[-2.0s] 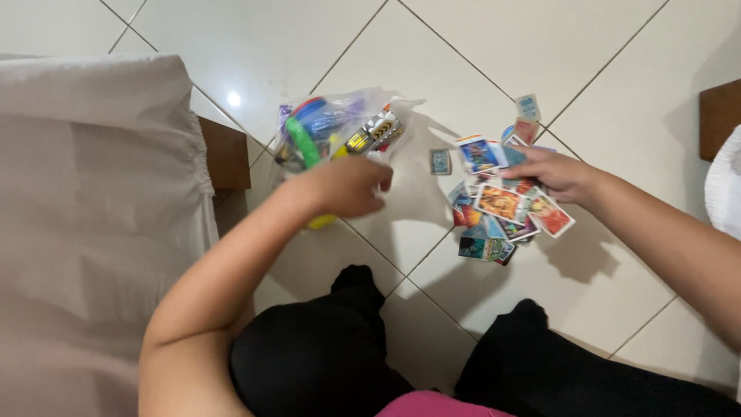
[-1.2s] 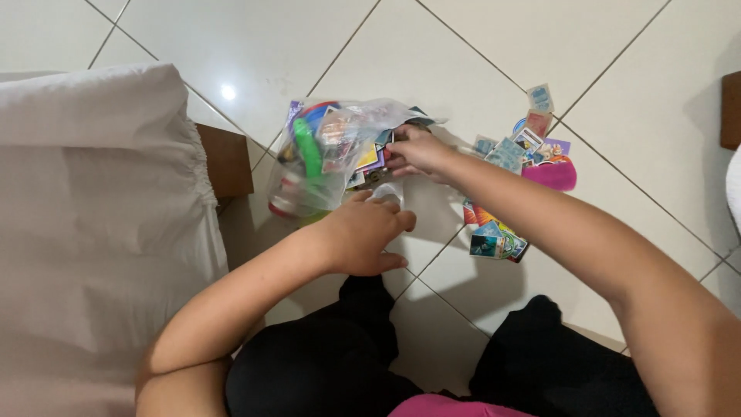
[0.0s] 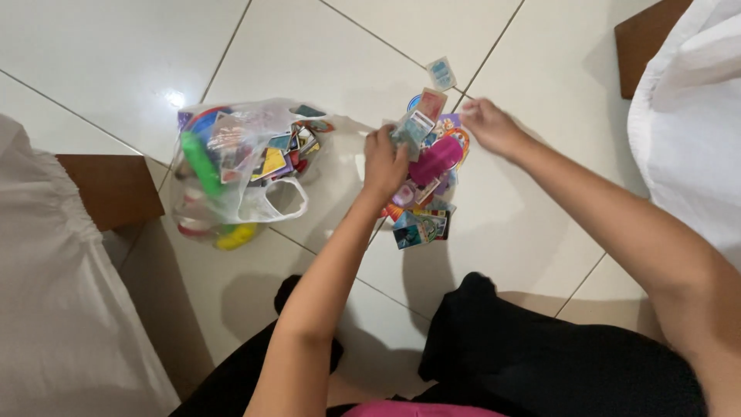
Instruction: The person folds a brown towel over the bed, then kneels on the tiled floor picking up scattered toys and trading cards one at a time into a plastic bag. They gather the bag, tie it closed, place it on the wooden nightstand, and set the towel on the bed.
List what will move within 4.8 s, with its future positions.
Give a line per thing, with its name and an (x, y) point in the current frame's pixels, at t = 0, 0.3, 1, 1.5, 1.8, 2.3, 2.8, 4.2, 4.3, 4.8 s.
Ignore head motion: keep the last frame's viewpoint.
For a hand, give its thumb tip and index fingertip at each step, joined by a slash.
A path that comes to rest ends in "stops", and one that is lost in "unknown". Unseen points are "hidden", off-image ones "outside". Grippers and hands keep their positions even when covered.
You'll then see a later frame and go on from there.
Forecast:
clear plastic bag of toys: (245, 168) (245, 168) (245, 168) (245, 168) (245, 168) (245, 168) (245, 168) (230, 164) (225, 164) (244, 167)
bunch of trading cards: (417, 162) (410, 170) (405, 165) (394, 165) (394, 159) (396, 146) (401, 138) (251, 143) (221, 148) hidden
left hand: (404, 147)/(388, 127) (384, 218)/(367, 212) (392, 182)/(376, 182) (395, 176)/(381, 174) (399, 170)/(380, 175) (407, 159)/(400, 156) (409, 152)/(410, 146) (283, 251)/(287, 240) (276, 247)/(282, 237) (332, 216)/(341, 201)
right hand: (459, 116)/(466, 109) (432, 83)/(443, 58) (427, 133)/(435, 102) (409, 170)/(416, 126) (410, 171)/(413, 139) (417, 162)/(415, 131) (420, 148)/(418, 129) (281, 139)/(290, 116) (274, 163)/(271, 137) (496, 136)/(496, 130)

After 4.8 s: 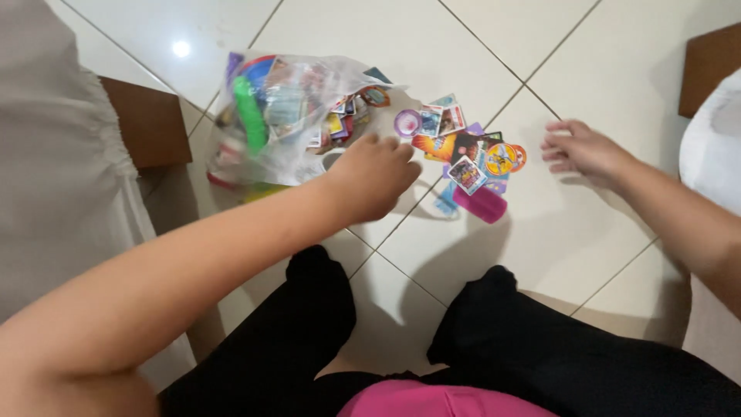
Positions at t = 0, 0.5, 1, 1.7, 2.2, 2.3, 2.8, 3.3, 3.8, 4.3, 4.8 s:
bunch of cards and small pink toys: (465, 154) (475, 156) (468, 168) (463, 166) (449, 175) (451, 171) (443, 173) (448, 176) (499, 133) (464, 185) (463, 186)
left hand: (390, 194)/(400, 179) (448, 128)/(418, 108) (455, 110)/(437, 93) (425, 178)/(406, 168) (435, 191)/(423, 185) (434, 188)/(424, 181) (425, 187)/(441, 182) (424, 179)/(444, 173) (426, 193)/(435, 193) (433, 184)/(458, 188) (427, 176)/(455, 180)
right hand: (549, 138)/(547, 131) (513, 137)/(507, 142) (489, 248)/(482, 228) (496, 158)/(490, 139) (445, 159)/(448, 140) (448, 140)/(450, 136) (443, 176)/(442, 140) (451, 178)/(458, 164) (505, 133)/(504, 128) (470, 185)/(460, 161) (467, 190)/(458, 174)

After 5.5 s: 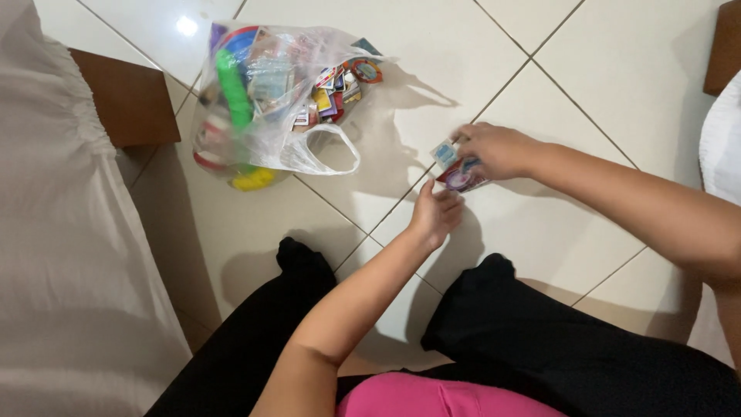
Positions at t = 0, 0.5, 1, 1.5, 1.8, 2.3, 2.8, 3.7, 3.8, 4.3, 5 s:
clear plastic bag of toys: (276, 102) (276, 102) (276, 102) (276, 102) (269, 98) (257, 97) (270, 92) (441, 22) (429, 38) (573, 96) hidden
bunch of cards and small pink toys: (463, 171) (460, 173) (472, 176) (448, 114) (374, 96) (297, 92) hidden hidden hidden hidden hidden
left hand: (431, 179)/(451, 189) (424, 159)/(461, 183) (435, 154)/(464, 185) (388, 208)/(400, 155) (310, 183)/(328, 161) (294, 193)/(299, 182) (281, 184)/(279, 179) (327, 103)/(324, 96) (322, 91)/(321, 80) unknown
right hand: (476, 175)/(458, 162) (468, 171)/(453, 159) (473, 176)/(456, 157) (443, 97)/(434, 83) (383, 76)/(385, 61) (325, 102)/(315, 69) (395, 28)/(397, 45) outside (569, 57)/(554, 33) outside unknown

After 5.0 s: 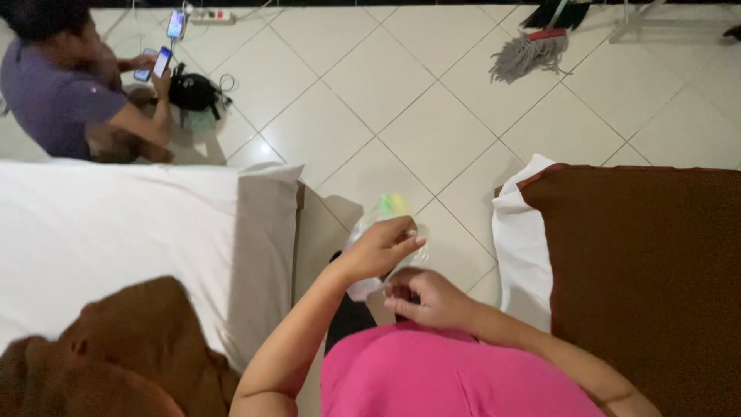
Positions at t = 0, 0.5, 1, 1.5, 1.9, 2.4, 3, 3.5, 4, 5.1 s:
clear plastic bag of toys: (386, 237) (450, 319) outside outside outside outside outside outside outside outside
left hand: (420, 237)/(408, 236) (448, 333)/(443, 330) outside outside outside outside outside outside outside outside
right hand: (389, 305)/(392, 298) (472, 301)/(479, 301) outside outside outside outside outside outside outside outside

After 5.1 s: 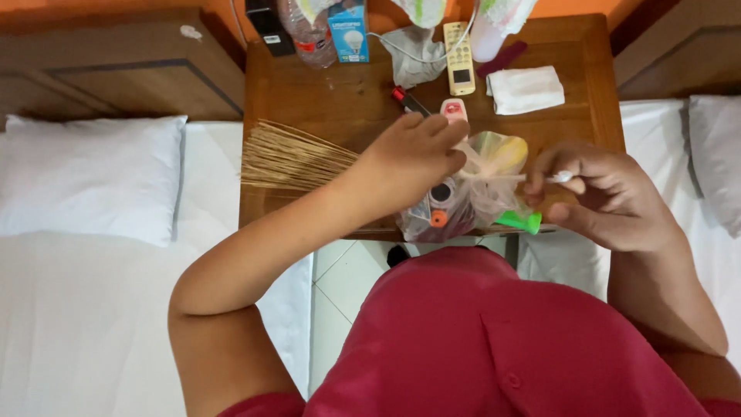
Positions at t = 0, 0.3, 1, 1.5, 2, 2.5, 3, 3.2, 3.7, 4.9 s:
clear plastic bag of toys: (463, 191) (456, 199) (558, 146) (623, 164) (609, 167) (597, 171) (595, 172) (605, 174) (605, 170) (601, 165)
left hand: (437, 172)/(442, 169) (484, 161)/(472, 155) (562, 107)/(562, 113) (604, 123)/(613, 120) (594, 117)/(590, 120) (592, 122)/(588, 119) (591, 124)/(587, 117) (597, 124)/(596, 114) (604, 127)/(598, 122) (592, 116)/(584, 113)
right hand: (550, 211)/(544, 183) (499, 197)/(500, 179) (604, 148)/(611, 108) (686, 91)/(685, 80) (616, 122)/(650, 68) (592, 128)/(601, 108) (597, 126)/(597, 115) (599, 132)/(599, 127) (606, 134)/(597, 132) (617, 164)/(621, 168)

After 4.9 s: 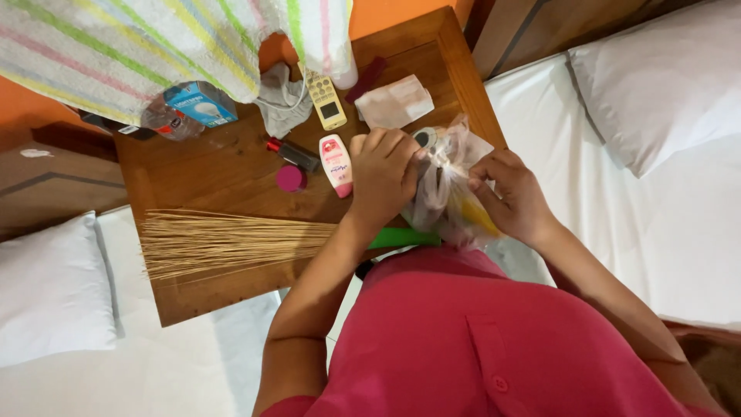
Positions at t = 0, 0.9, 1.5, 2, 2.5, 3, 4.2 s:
clear plastic bag of toys: (452, 191) (481, 156) (433, 11) (391, 19) (397, 16) (420, 14) (458, 41)
folded white cloth: (395, 103) (395, 103) (395, 103) (395, 103) (395, 103) (395, 103) (416, 166)
maroon comb: (366, 79) (366, 79) (366, 79) (366, 79) (366, 79) (366, 79) (384, 149)
left hand: (423, 152)/(416, 150) (402, 180)/(395, 164) (342, 215)/(336, 209) (349, 220)/(344, 218) (361, 203)/(354, 199) (377, 170)/(370, 166) (455, 181)/(416, 145)
right hand: (471, 181)/(476, 184) (532, 130)/(522, 119) outside (410, 10)/outside (425, 7)/outside outside (493, 15)/(485, 9)

